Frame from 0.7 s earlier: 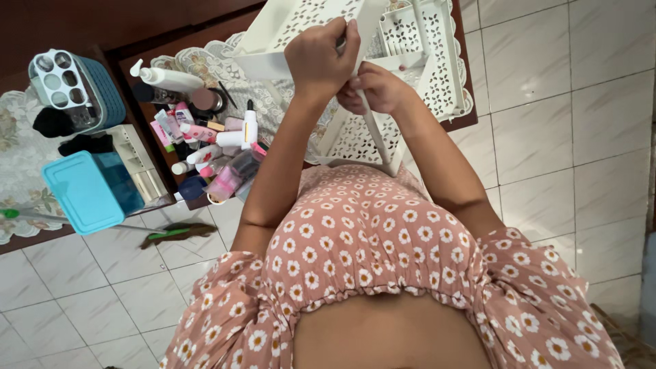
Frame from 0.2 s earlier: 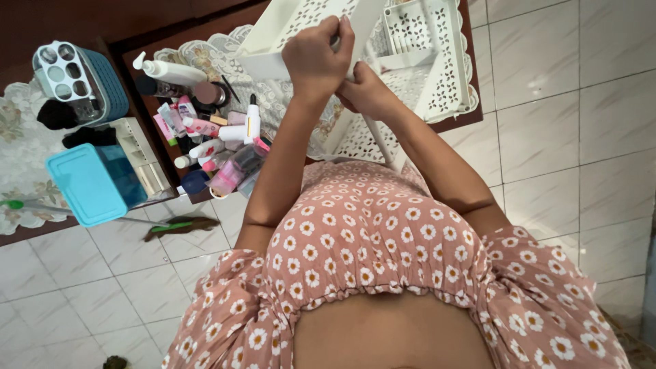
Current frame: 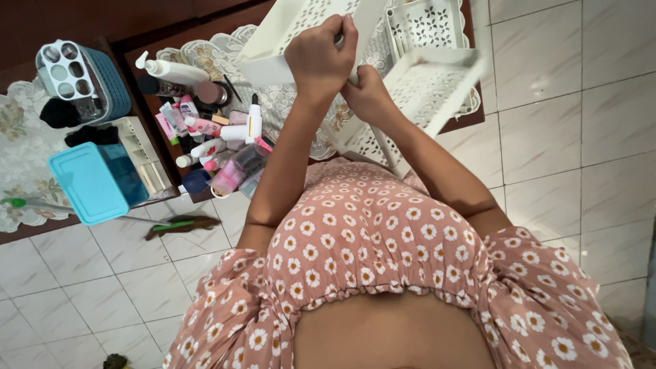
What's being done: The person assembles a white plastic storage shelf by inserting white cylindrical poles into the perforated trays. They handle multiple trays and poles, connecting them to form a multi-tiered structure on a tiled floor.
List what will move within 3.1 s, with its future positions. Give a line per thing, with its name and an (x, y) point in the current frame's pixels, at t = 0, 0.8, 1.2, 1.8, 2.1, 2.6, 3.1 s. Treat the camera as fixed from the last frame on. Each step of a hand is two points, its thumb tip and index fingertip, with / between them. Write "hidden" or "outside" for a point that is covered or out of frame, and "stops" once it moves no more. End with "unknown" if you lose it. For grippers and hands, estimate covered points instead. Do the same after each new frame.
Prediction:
white perforated plastic tray: (311, 27) (253, 27) (274, 37) (244, 48) (258, 54) (274, 58) (292, 48)
white perforated tray with upright poles: (410, 105) (433, 86) (423, 94) (365, 85) (328, 82) (338, 88) (339, 87)
left hand: (348, 17)/(341, 36) outside/(263, 7) (294, 24)/(270, 42) (279, 43)/(259, 56) (292, 58)/(273, 68) (319, 75)/(299, 81) (335, 79)/(314, 88)
right hand: (338, 80)/(345, 93) (351, 110)/(359, 124) (400, 104)/(406, 126) (371, 127)/(386, 136) (342, 136)/(345, 139) (351, 152)/(357, 148) (371, 156)/(362, 142)

